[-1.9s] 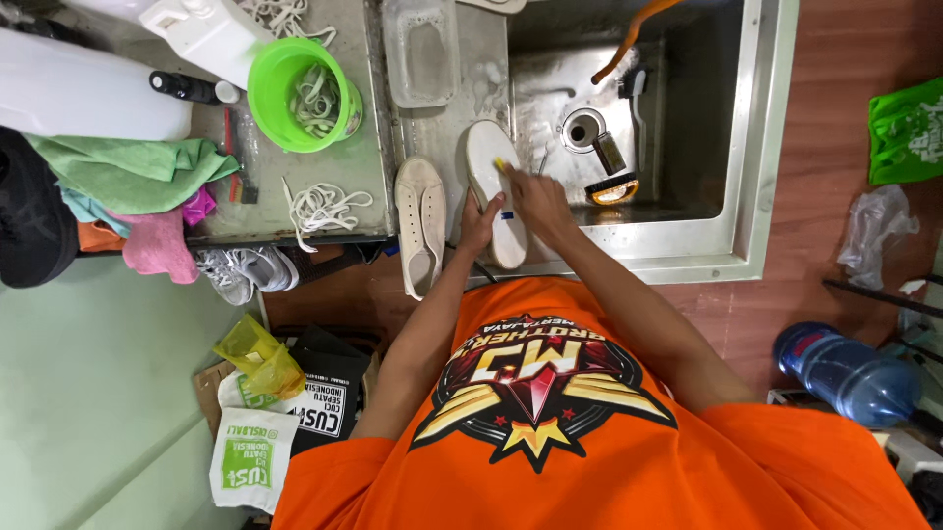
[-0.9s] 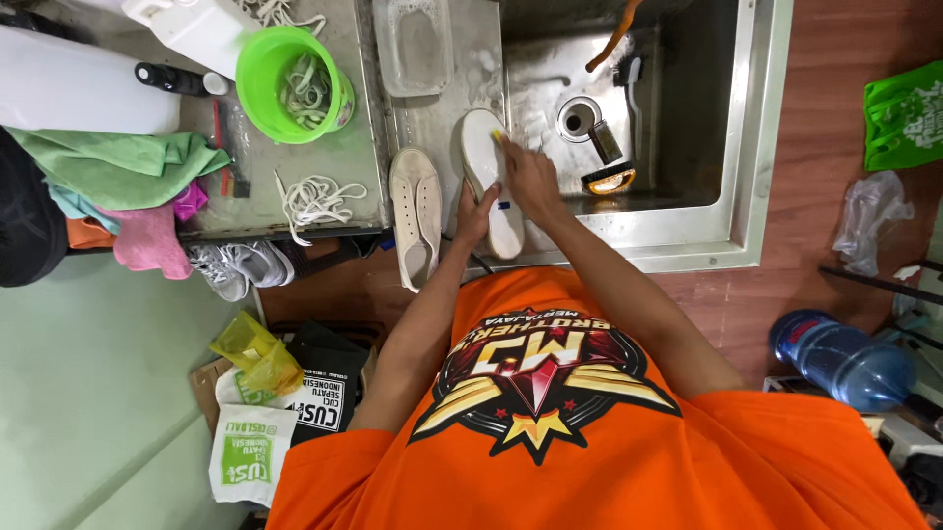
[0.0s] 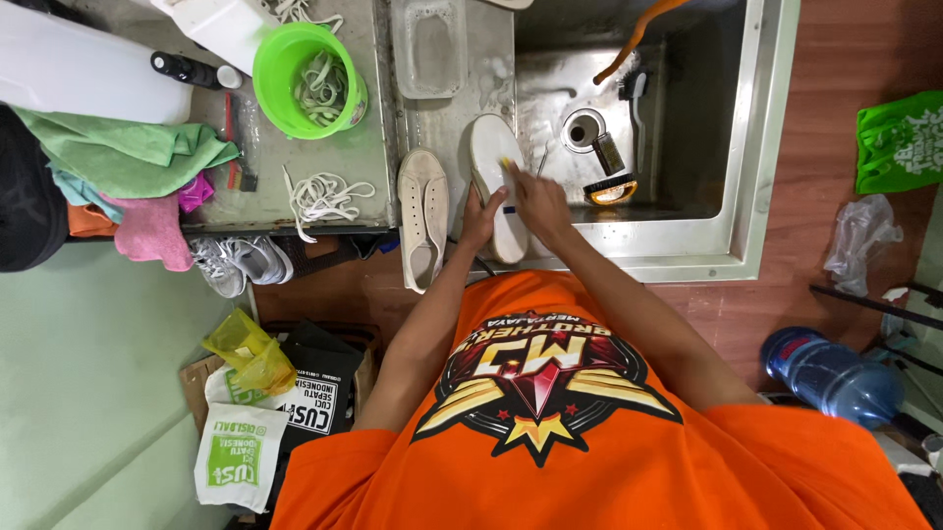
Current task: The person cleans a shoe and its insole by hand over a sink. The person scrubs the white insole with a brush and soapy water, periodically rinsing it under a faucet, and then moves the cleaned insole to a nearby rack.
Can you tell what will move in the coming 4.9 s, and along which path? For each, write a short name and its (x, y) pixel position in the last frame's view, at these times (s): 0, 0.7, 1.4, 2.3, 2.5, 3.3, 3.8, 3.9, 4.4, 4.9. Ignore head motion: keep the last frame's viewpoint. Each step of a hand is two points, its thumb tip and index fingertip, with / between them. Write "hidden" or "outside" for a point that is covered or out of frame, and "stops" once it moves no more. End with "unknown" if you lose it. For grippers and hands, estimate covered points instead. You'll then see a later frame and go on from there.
small yellow brush: (508, 166) (505, 125) (524, 191) (524, 218) (521, 174) (507, 189) (508, 219) (517, 209) stops
left hand: (505, 188)/(487, 171) (507, 186)/(491, 173) (508, 186)/(493, 174) (507, 186)/(492, 172) (508, 184)/(491, 171) (471, 180)/(479, 178) stops
right hand: (518, 182)/(508, 166) (516, 145)/(508, 134) (529, 205)/(524, 188) (536, 234)/(527, 218) (530, 198)/(522, 186) (521, 206)/(511, 194) (522, 230)/(515, 225) stops

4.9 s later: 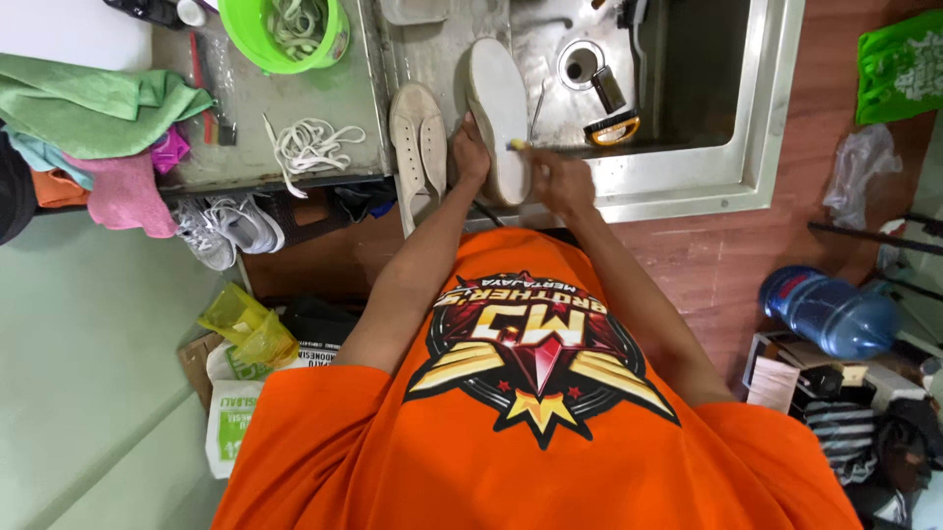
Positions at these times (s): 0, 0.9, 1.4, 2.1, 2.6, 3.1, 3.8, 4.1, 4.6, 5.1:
small yellow brush: (519, 146) (516, 196) (507, 163) (521, 196) (515, 169) (520, 174) (521, 164) (526, 173) (532, 158) (530, 193)
right hand: (532, 168)/(524, 161) (521, 200)/(514, 196) (517, 179)/(511, 173) (527, 208)/(520, 200) (525, 188)/(518, 172) (529, 198)/(523, 177) (527, 187)/(523, 165) (531, 197)/(528, 190) (533, 180)/(531, 167) (533, 205)/(529, 192)

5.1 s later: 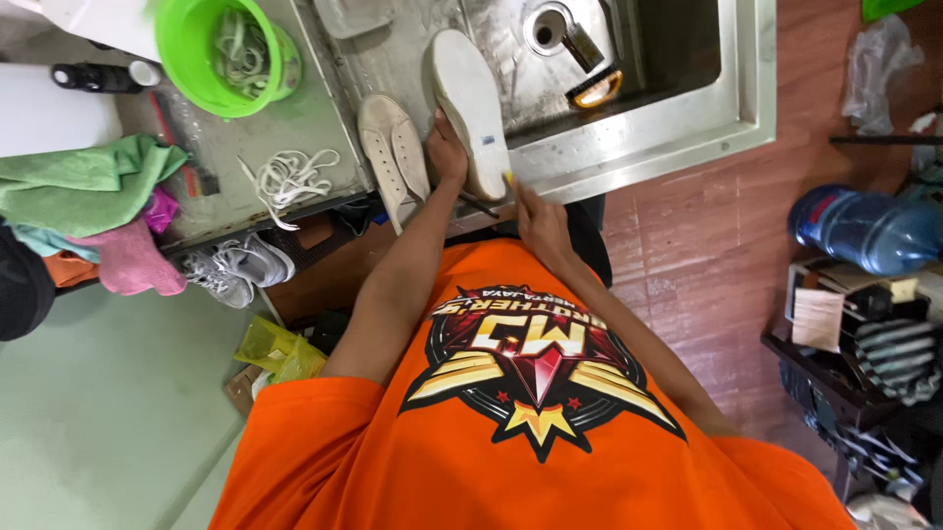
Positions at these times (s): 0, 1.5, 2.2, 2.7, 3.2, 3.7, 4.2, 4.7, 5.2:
small yellow brush: (510, 180) (492, 167) (480, 154) (479, 166) (500, 206) (502, 193) (503, 157) (500, 139) (525, 129)
right hand: (515, 191)/(509, 178) (506, 188)/(496, 168) (498, 177)/(484, 151) (500, 187)/(482, 163) (518, 217)/(501, 201) (510, 205)/(500, 197) (511, 178)/(508, 170) (509, 164)/(502, 150) (527, 138)/(519, 132)

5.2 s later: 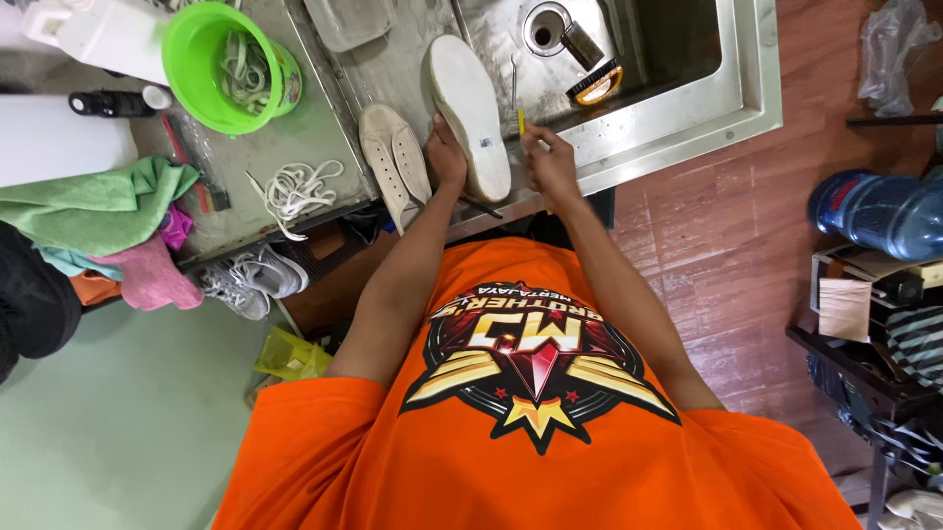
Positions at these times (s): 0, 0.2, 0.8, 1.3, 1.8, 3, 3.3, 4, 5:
small yellow brush: (523, 130) (555, 169) (525, 179) (516, 185) (548, 152) (519, 133) (514, 81) (491, 35) outside
left hand: (436, 118)/(448, 117) (436, 119)/(449, 117) (437, 115)/(452, 118) (436, 113)/(452, 119) (439, 115)/(451, 118) (436, 114)/(450, 119) (434, 116)/(452, 125) (433, 117)/(455, 135) (446, 103)/(459, 111)
right hand: (526, 138)/(518, 132) (550, 144)/(540, 128) (542, 183)/(527, 178) (544, 185)/(525, 170) (555, 176)/(546, 165) (536, 139)/(525, 126) (523, 74)/(519, 74) (511, 24)/(498, 27) outside

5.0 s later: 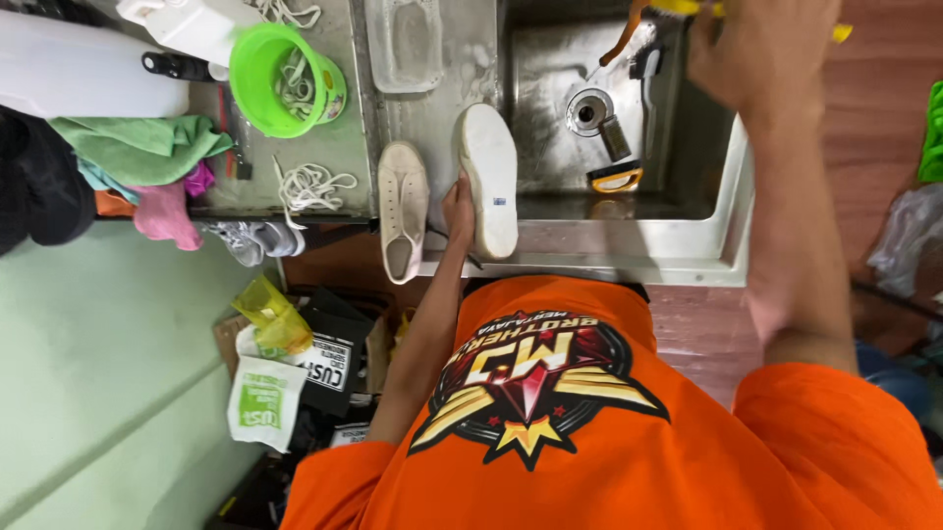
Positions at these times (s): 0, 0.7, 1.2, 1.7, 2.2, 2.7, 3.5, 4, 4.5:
cream sneaker with white sole and blue label: (489, 180) (525, 152) (552, 101) (535, 141) (529, 125) (543, 92) (548, 73) (581, 79) (534, 88)
small yellow brush: (722, 12) (621, 97) (608, 140) (607, 119) (597, 153) (597, 182) (630, 139) (645, 148) (617, 167)
orange faucet hose: (626, 32) (656, 42) (670, 76) (669, 63) (666, 74) (648, 79) (648, 24) stops
left hand: (465, 174)/(477, 179) (548, 156)/(512, 170) (561, 111)/(537, 112) (536, 131)/(516, 141) (518, 118)/(507, 129) (526, 89)/(520, 103) (525, 78)/(540, 58) (550, 118)/(534, 60) (568, 138)/(536, 85)
right hand: (711, 6)/(733, 8) (633, 86)/(632, 90) (616, 146)/(612, 131) (615, 126)/(610, 108) (612, 158)/(601, 143) (607, 185)/(605, 176) (612, 146)/(595, 139) (606, 167)/(627, 122) (595, 184)/(612, 158)

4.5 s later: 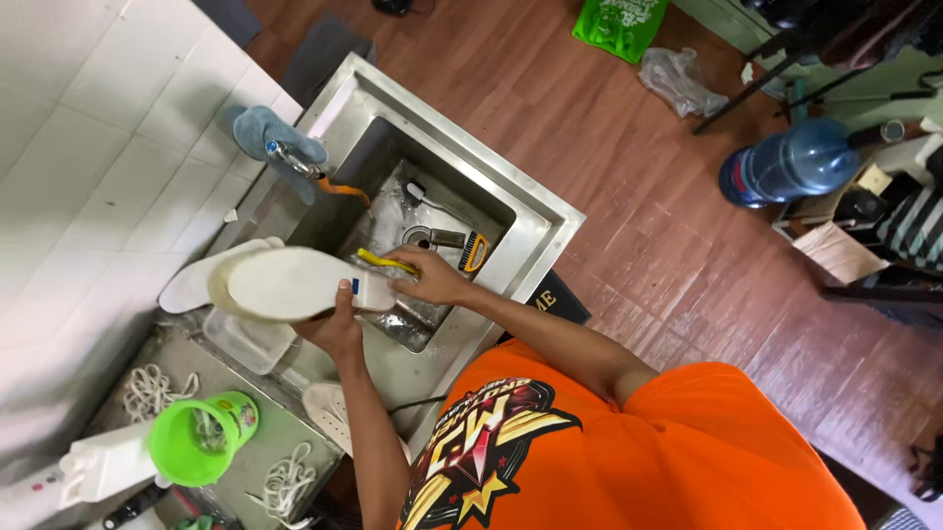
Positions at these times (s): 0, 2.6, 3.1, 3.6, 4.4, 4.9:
cream sneaker with white sole and blue label: (298, 284) hidden hidden (372, 280) (344, 294) (315, 286)
small yellow brush: (387, 264) outside outside outside (532, 148) (426, 274)
right hand: (388, 284)/(380, 263) outside outside outside (524, 153)/(527, 155) (400, 289)/(390, 269)

